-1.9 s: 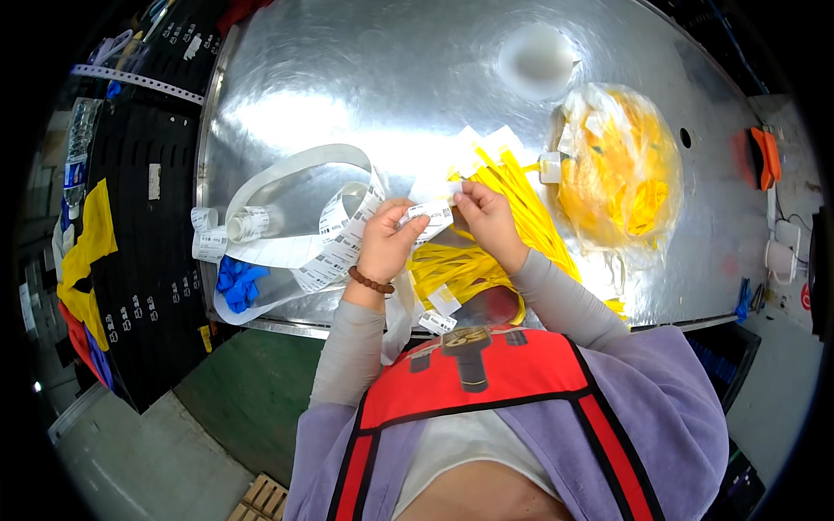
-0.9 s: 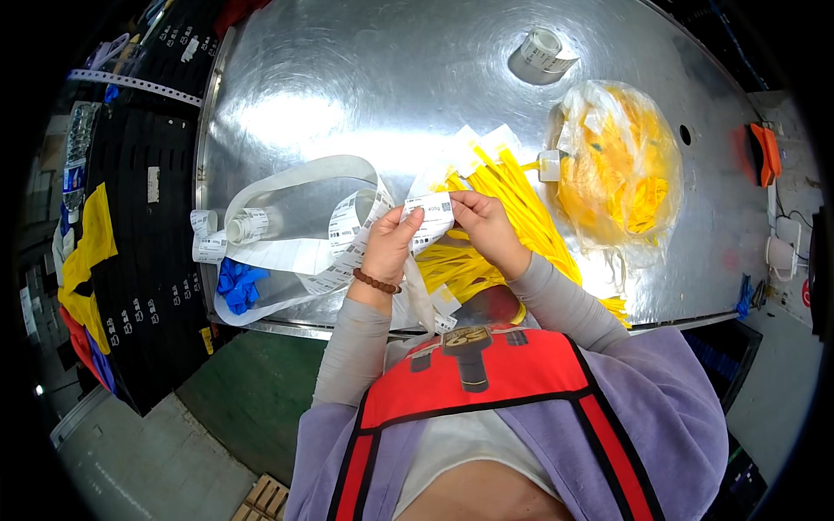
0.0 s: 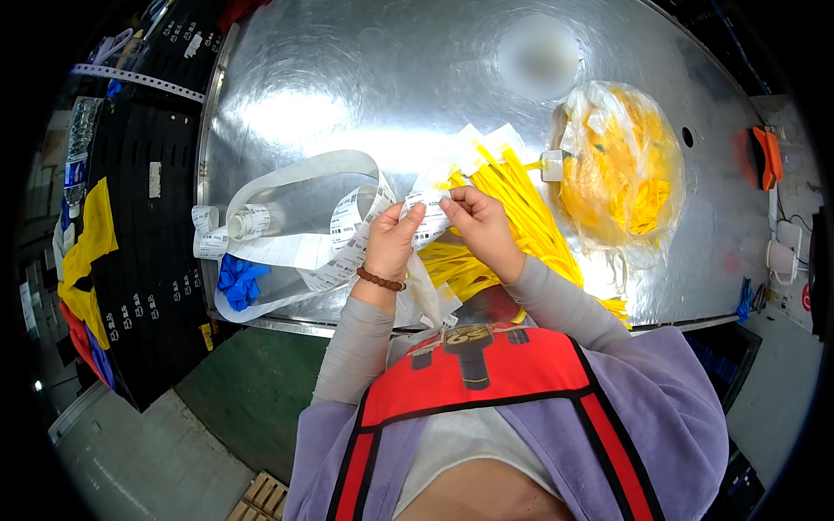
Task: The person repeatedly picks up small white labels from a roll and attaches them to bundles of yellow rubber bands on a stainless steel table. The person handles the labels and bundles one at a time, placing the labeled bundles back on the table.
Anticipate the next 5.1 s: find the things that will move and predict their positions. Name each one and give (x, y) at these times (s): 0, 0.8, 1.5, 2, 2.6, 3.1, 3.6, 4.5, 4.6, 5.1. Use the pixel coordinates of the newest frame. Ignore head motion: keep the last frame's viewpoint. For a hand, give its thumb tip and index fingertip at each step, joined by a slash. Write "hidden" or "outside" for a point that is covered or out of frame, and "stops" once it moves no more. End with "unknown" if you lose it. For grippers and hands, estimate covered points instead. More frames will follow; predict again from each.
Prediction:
long white printed label strip: (347, 229) (306, 204) (319, 223) (361, 250) (361, 250) (359, 253) (359, 252) (320, 266) (289, 254) (273, 259)
bundle of yellow bands with white tags: (528, 228) (515, 231) (531, 231) (533, 234) (533, 234) (532, 234) (531, 233) (528, 240) (523, 242) (494, 250)
left hand: (421, 208)/(427, 201) (289, 238)/(291, 225) (432, 219)/(436, 216) (432, 217)/(437, 215) (433, 214)/(438, 211) (433, 216)/(435, 210) (434, 216)/(436, 210) (383, 236)/(386, 229) (358, 238)/(362, 229) (324, 232)/(325, 214)
right hand: (447, 202)/(440, 200) (435, 202)/(436, 191) (458, 198)/(455, 192) (459, 211)/(454, 208) (458, 208)/(452, 207) (457, 211)/(451, 208) (456, 212)/(449, 208) (455, 208)/(460, 207) (446, 242)/(452, 234) (444, 165)/(444, 162)

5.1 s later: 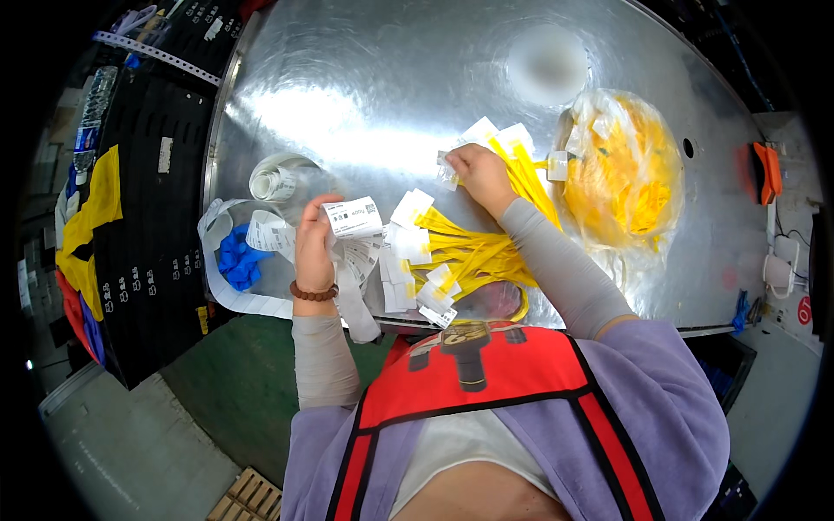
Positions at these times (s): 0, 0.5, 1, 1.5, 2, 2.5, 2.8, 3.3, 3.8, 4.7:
long white printed label strip: (280, 237) (308, 256) (356, 240) (350, 241) (363, 241) (359, 243) (360, 243) (297, 231) (344, 231) (346, 246)
bundle of yellow bands with white tags: (498, 245) (499, 245) (532, 230) (505, 246) (536, 230) (536, 229) (535, 229) (531, 230) (503, 242) (540, 233)
left hand: (334, 214)/(336, 197) (408, 201)/(396, 204) (424, 198)/(423, 200) (424, 211)/(421, 207) (436, 207)/(438, 204) (432, 204)/(433, 201) (435, 206)/(435, 203) (381, 214)/(381, 210) (424, 209)/(415, 200) (428, 210)/(427, 206)
right hand: (453, 160)/(453, 157) (478, 177)/(477, 167) (452, 205)/(451, 196) (483, 167)/(484, 160) (461, 202)/(454, 197) (459, 201)/(452, 197) (455, 202)/(452, 201) (458, 236)/(458, 222) (470, 170)/(469, 171) (463, 201)/(460, 192)

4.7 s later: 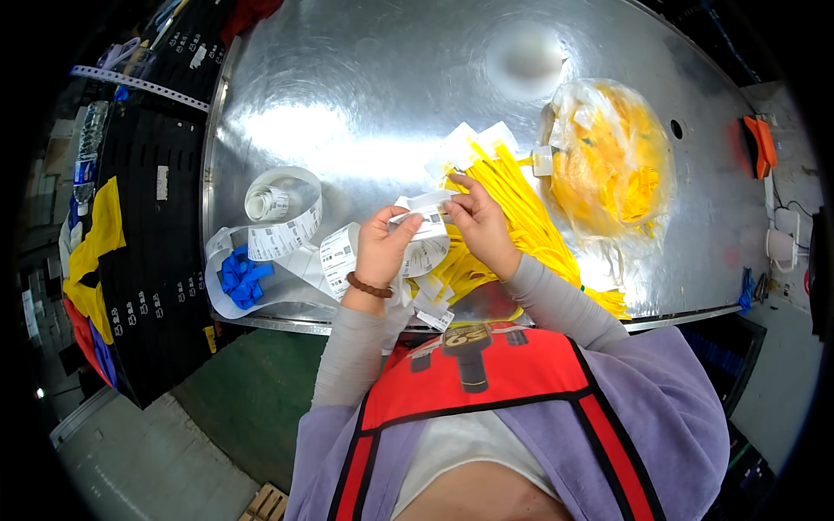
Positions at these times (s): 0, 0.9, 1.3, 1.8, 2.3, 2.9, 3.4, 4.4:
long white printed label strip: (339, 258) (342, 253) (323, 256) (316, 260) (323, 263) (323, 266) (329, 269) (334, 263)
bundle of yellow bands with white tags: (528, 229) (523, 225) (528, 232) (519, 236) (488, 243) (493, 244) (525, 225) (524, 224)
left hand: (415, 217)/(414, 213) (426, 216)/(421, 215) (397, 232)/(393, 226) (393, 234)/(385, 221) (407, 230)/(404, 224) (416, 218)/(414, 218) (423, 211)/(422, 212) (422, 213)/(423, 210)
right hand: (449, 206)/(446, 197) (442, 211)/(440, 209) (463, 188)/(467, 186) (402, 233)/(403, 229) (446, 171)/(454, 152) (442, 184)/(445, 178) (445, 210)/(439, 204) (443, 213)/(438, 210)

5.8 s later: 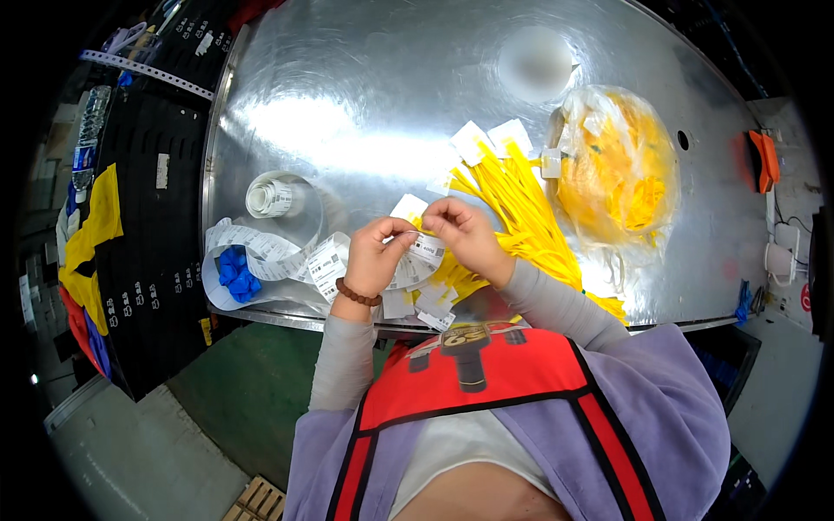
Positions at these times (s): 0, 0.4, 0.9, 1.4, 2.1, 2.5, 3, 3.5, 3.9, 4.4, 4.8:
long white printed label strip: (328, 263) (328, 261) (341, 263) (341, 261) (341, 262) (320, 256) (316, 258) (263, 275) (319, 318) (272, 367) (289, 388)
bundle of yellow bands with white tags: (526, 234) (491, 251) (530, 229) (534, 230) (533, 231) (527, 233) (523, 232) (508, 240) (501, 228) stops
left hand: (412, 237)/(411, 229) (410, 222)/(405, 217) (434, 225)/(435, 220) (441, 218)/(443, 216) (437, 214)/(434, 209) (398, 232)/(395, 225) (398, 222)/(394, 212) (356, 252)/(352, 243) (289, 295)/(290, 285) (160, 347)/(164, 331) (183, 373)/(188, 357)
right hand: (429, 220)/(428, 218) (446, 188)/(447, 181) (461, 205)/(456, 195) (463, 211)/(456, 205) (457, 207)/(453, 205) (448, 231)/(448, 216) (422, 219)/(422, 216) (468, 153)/(478, 139) (472, 131)/(476, 126) (462, 125)/(469, 123) (487, 119)/(488, 113)

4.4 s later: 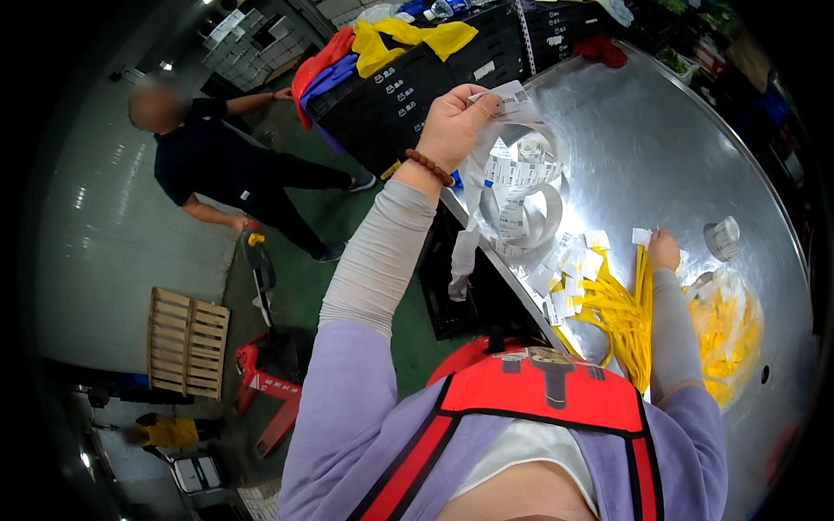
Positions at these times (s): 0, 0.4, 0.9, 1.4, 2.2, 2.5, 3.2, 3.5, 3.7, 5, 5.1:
long white printed label strip: (515, 182) (531, 189) (555, 175) (563, 201) (558, 197) (559, 198) (560, 196) (559, 197) (559, 198) (513, 165) (503, 163)
bundle of yellow bands with white tags: (623, 313) (624, 316) (630, 319) (629, 311) (630, 305) (629, 305) (630, 303) (629, 301) (631, 302) (643, 320) (639, 318)
left hand: (493, 98)/(497, 101) (522, 110)/(524, 114) (622, 209)/(622, 211) (625, 242)/(622, 245) (623, 250)/(617, 249) (625, 250)/(617, 249) (626, 251)/(620, 250) (628, 256)/(621, 251) (616, 255)/(610, 249) (534, 206)/(536, 198) (536, 210)/(538, 203)
right hand: (656, 233)/(659, 237) (671, 241)/(673, 240) (642, 265)/(643, 264) (641, 254)/(641, 254) (639, 257)/(638, 253) (639, 257)/(637, 254) (639, 258)/(636, 255) (635, 253)/(635, 255) (641, 244)/(642, 245) (578, 279)/(589, 276) (570, 271)/(580, 266)

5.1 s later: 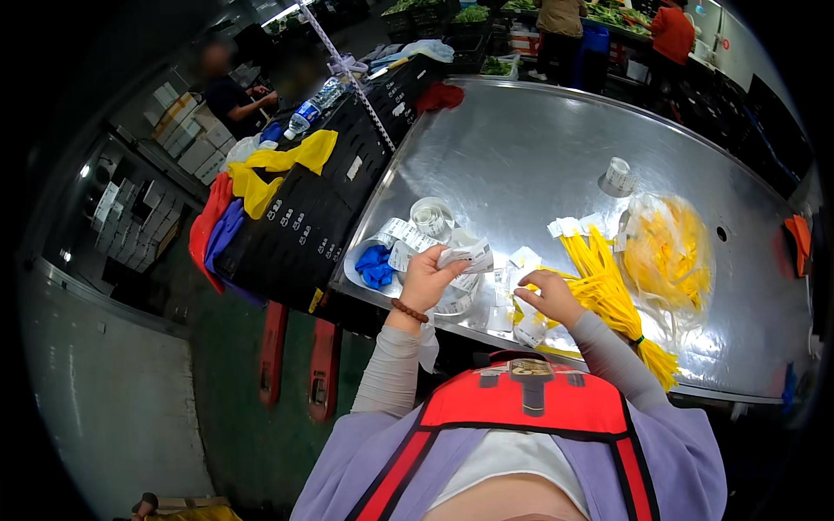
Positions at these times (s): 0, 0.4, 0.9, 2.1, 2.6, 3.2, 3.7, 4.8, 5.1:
long white printed label strip: (417, 241) (429, 247) (493, 275) (461, 268) (414, 253) (464, 256) (452, 236) (458, 246) (482, 229)
bundle of yellow bands with white tags: (597, 287) (604, 295) (612, 295) (612, 295) (612, 295) (612, 295) (612, 295) (612, 295) (591, 295)
left hand: (465, 264)/(463, 257) (484, 288)/(482, 277) (485, 266)/(486, 228) (397, 224)/(400, 216) (248, 171)/(240, 162) (461, 236)/(462, 233) (498, 270)/(498, 267) (449, 244)/(449, 241) (462, 247)/(464, 245)
right hand: (519, 294)/(523, 285) (506, 294)/(505, 292) (510, 274)/(508, 269) (666, 173)/(682, 159) (739, 163)/(746, 153) (718, 172)/(721, 157) (555, 296)/(541, 283) (514, 464)/(473, 468) (581, 245)/(583, 243)

